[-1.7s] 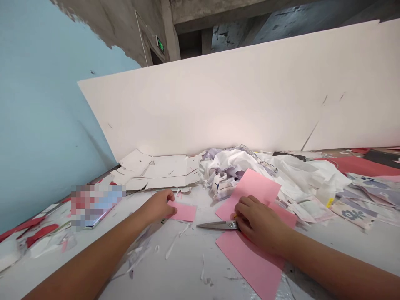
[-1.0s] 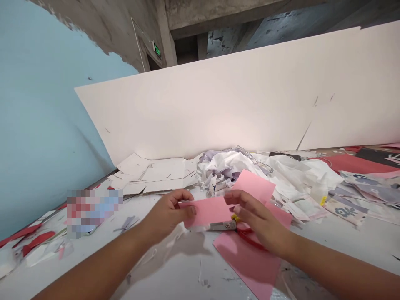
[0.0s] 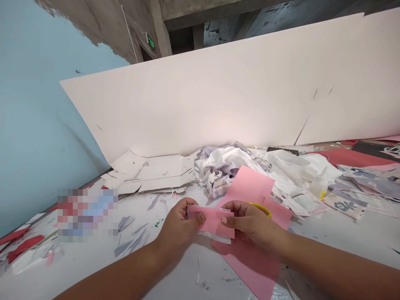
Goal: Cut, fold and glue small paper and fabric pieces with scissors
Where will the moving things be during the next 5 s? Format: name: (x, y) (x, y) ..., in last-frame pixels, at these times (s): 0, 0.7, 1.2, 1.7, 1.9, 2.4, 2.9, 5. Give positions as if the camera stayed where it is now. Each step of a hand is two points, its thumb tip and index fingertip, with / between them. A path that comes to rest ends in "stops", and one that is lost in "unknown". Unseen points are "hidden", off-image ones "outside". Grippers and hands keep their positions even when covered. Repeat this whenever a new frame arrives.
small pink paper piece with white fabric backing: (211, 221) (214, 219) (213, 219) (196, 202) (191, 198) (190, 194) (186, 187) (194, 189)
scissors with red and yellow handles: (255, 208) (255, 208) (255, 208) (255, 208) (236, 223) (235, 226) (235, 196) (235, 208)
left hand: (206, 212)/(198, 212) (206, 215)/(199, 209) (204, 216)/(197, 209) (191, 201)/(184, 196) (186, 197)/(179, 192) (183, 194)/(177, 199) (180, 190)/(180, 195) (185, 197)/(185, 200)
right hand: (222, 216)/(223, 215) (224, 212)/(237, 215) (224, 207)/(234, 214) (240, 215)/(237, 210) (256, 230)/(256, 225) (254, 233)/(253, 220) (237, 208)/(244, 197) (230, 223)/(240, 205)

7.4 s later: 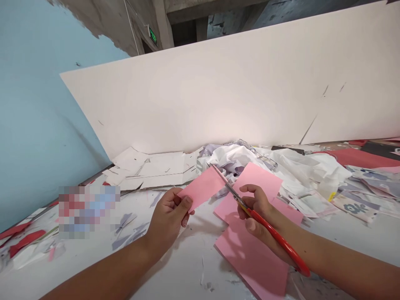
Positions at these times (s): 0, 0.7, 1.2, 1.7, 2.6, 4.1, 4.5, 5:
small pink paper piece with white fabric backing: (201, 188) (201, 189) (201, 189) (200, 188) (203, 192) (187, 192) (192, 195) (194, 197)
scissors with red and yellow handles: (249, 211) (249, 210) (248, 211) (245, 213) (247, 209) (240, 213) (246, 215) (252, 225)
left hand: (190, 196)/(189, 198) (189, 195)/(189, 197) (190, 195)/(189, 199) (188, 195)/(188, 196) (192, 199)/(190, 203) (176, 188)/(173, 189) (181, 194)/(177, 200) (182, 194)/(180, 197)
right hand: (246, 215)/(240, 192) (241, 212)/(245, 207) (250, 212)/(244, 197) (236, 215)/(238, 206) (244, 205)/(244, 203) (241, 218)/(243, 211) (254, 222)/(257, 221) (270, 235)/(262, 230)

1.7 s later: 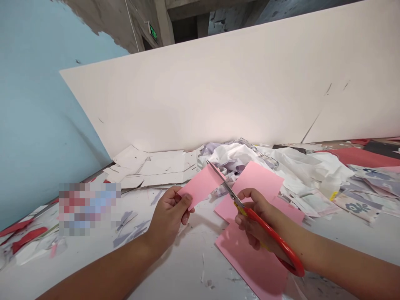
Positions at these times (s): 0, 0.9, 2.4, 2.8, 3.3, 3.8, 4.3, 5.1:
small pink paper piece with white fabric backing: (201, 187) (204, 191) (187, 190) (193, 193) (194, 195) (197, 193) (198, 198) (197, 202)
scissors with red and yellow handles: (246, 212) (249, 207) (241, 211) (247, 214) (253, 223) (241, 243) (237, 245) (233, 248)
left hand: (189, 193)/(189, 195) (193, 197)/(191, 202) (176, 186)/(174, 187) (182, 192)/(178, 198) (183, 192)/(181, 195) (184, 191)/(183, 196) (186, 197)/(182, 200) (182, 205)/(182, 207)
right hand: (238, 214)/(240, 205) (245, 204)/(245, 202) (242, 217)/(244, 209) (255, 220)/(258, 220) (271, 233)/(263, 229) (269, 263)/(261, 252) (251, 262)/(251, 250) (234, 233)/(249, 242)

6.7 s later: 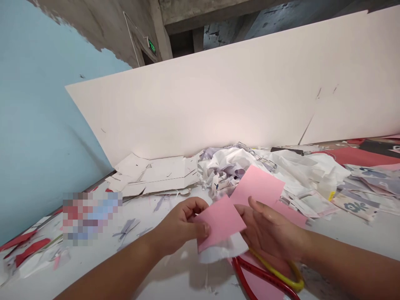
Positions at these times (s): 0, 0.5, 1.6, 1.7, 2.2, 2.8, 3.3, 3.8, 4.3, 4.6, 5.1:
small pink paper piece with white fabric backing: (220, 226) (220, 227) (220, 221) (220, 222) (221, 225) (221, 219) (221, 219) (223, 225) (231, 240) (226, 225) (221, 234)
left hand: (209, 228)/(206, 217) (211, 223)/(207, 214) (213, 222)/(207, 216) (214, 223)/(209, 218) (214, 223)/(210, 222) (210, 218)/(210, 221) (209, 218)/(208, 222) (213, 221)/(212, 222) (216, 224)/(216, 225) (220, 224)/(224, 223) (222, 230)/(220, 233)
right hand: (246, 200)/(225, 214) (231, 220)/(234, 226) (232, 214)/(237, 217) (233, 215)/(236, 215) (233, 214)/(237, 217) (231, 212)/(235, 216) (230, 211)/(236, 217) (229, 212)/(229, 210) (230, 226)/(236, 229) (228, 211)/(232, 218) (225, 216)/(234, 227)

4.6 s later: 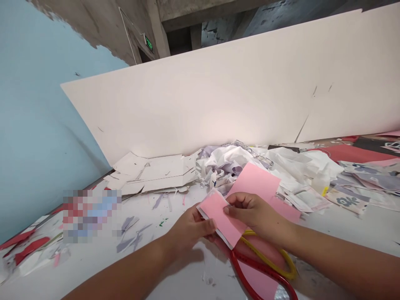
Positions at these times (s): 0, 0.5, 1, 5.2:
small pink paper piece with white fabric backing: (223, 219) (218, 228) (215, 220) (177, 186)
scissors with red and yellow handles: (235, 252) (235, 252) (235, 252) (233, 218)
left hand: (217, 218)/(221, 218) (219, 224)/(217, 227) (219, 223)/(223, 226) (183, 186)/(186, 199)
right hand: (225, 206)/(229, 213) (222, 211)/(231, 222) (221, 208)/(222, 216) (232, 240)/(238, 217)

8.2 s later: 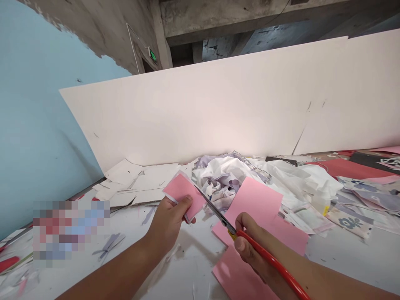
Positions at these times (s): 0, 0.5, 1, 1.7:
left hand: (192, 197)/(192, 211) (190, 197)/(186, 212) stops

